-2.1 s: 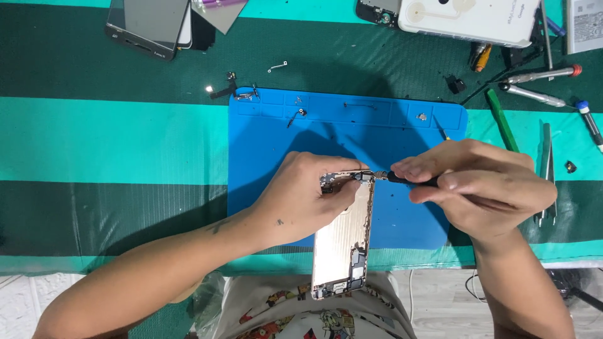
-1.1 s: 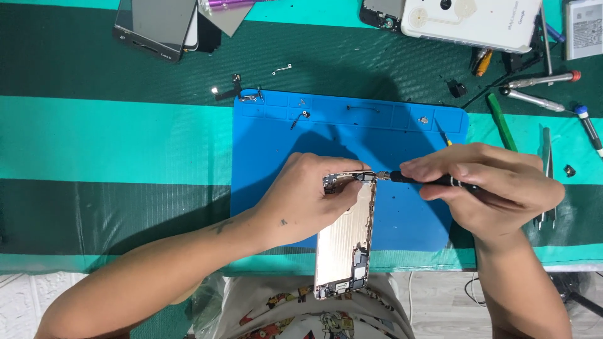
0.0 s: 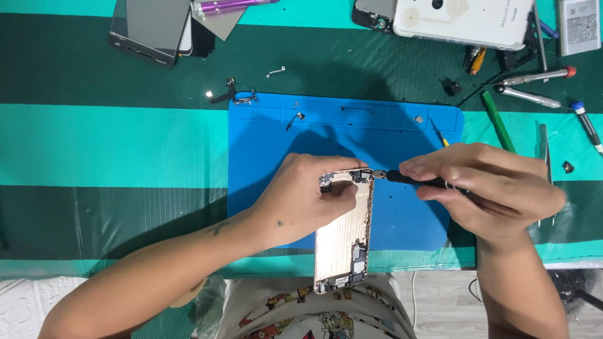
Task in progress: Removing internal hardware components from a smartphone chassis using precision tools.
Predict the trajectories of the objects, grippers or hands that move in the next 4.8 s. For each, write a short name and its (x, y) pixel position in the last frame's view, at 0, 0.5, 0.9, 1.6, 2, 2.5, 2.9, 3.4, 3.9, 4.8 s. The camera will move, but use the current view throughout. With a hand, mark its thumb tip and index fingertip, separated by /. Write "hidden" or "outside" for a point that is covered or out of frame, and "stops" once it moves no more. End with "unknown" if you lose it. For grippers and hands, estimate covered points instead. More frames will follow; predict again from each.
gold smartphone chassis: (343, 232) (342, 231) (342, 230) (344, 228) (345, 227) (350, 236) (367, 240) (362, 226) (359, 228) (344, 226)
left hand: (353, 186)/(368, 165) (354, 191)/(369, 169) (352, 189)/(371, 168) (360, 187)/(375, 174) (366, 187)/(374, 179) (351, 173)/(376, 169) (351, 172)/(374, 157) (352, 183)/(374, 156) (354, 187)/(386, 169) (361, 189)/(379, 177)
right hand: (422, 191)/(441, 170) (416, 202)/(439, 178) (434, 192)/(438, 180) (466, 190)/(490, 158) (404, 172)/(396, 162) (378, 181)/(378, 176) (374, 181)/(377, 168) (367, 178)/(379, 168) (376, 183)/(391, 180) (373, 195)/(384, 189)

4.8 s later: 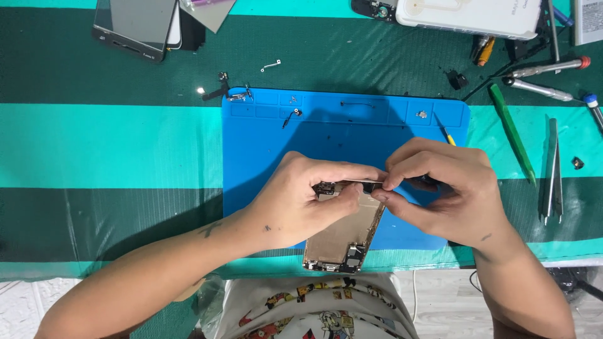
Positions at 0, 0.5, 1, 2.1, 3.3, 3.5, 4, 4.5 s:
gold smartphone chassis: (343, 227) (303, 212) (313, 206) (306, 206) stops
black precision screwdriver: (426, 182) (401, 178) (379, 174) stops
left hand: (361, 189)/(380, 176) (326, 166)/(348, 158) (318, 157)/(344, 147) (317, 159)/(325, 128) (315, 153)/(319, 153) (314, 150)/(321, 151) (314, 154)/(327, 146) (323, 176)/(328, 168)
right hand: (373, 195)/(385, 188) (369, 171)/(358, 148) (381, 137)/(377, 116) (338, 151)/(344, 144) (335, 159)/(338, 151) (337, 158)/(339, 151) (342, 161)/(343, 153) (346, 162)/(344, 158)

